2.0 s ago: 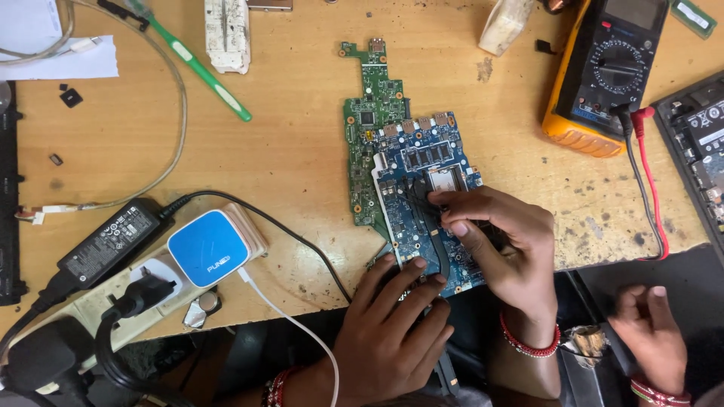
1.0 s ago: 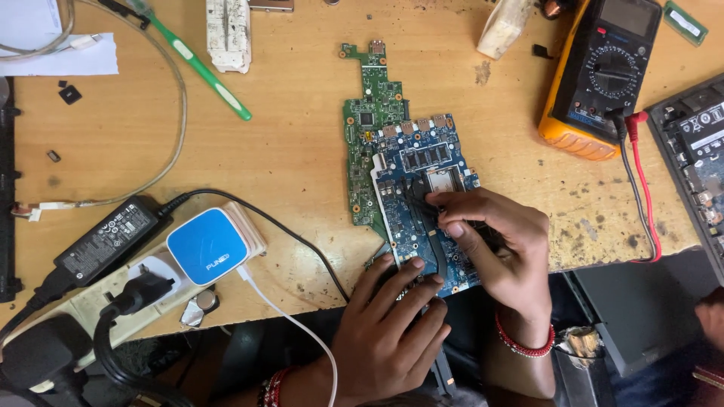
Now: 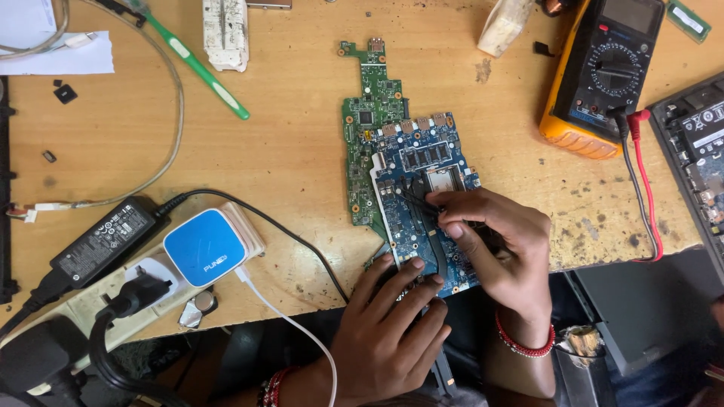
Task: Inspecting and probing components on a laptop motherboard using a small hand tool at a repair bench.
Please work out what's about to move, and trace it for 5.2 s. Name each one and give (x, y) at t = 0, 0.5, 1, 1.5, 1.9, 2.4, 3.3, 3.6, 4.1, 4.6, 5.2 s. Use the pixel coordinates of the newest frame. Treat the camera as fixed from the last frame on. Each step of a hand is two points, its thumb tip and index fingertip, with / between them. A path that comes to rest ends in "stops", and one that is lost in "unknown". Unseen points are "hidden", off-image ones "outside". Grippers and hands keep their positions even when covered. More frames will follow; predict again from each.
left hand: (450, 325)/(441, 309) (450, 325)/(441, 309) (451, 325)/(441, 309) (441, 324)/(433, 302) (430, 304)/(424, 276) stops

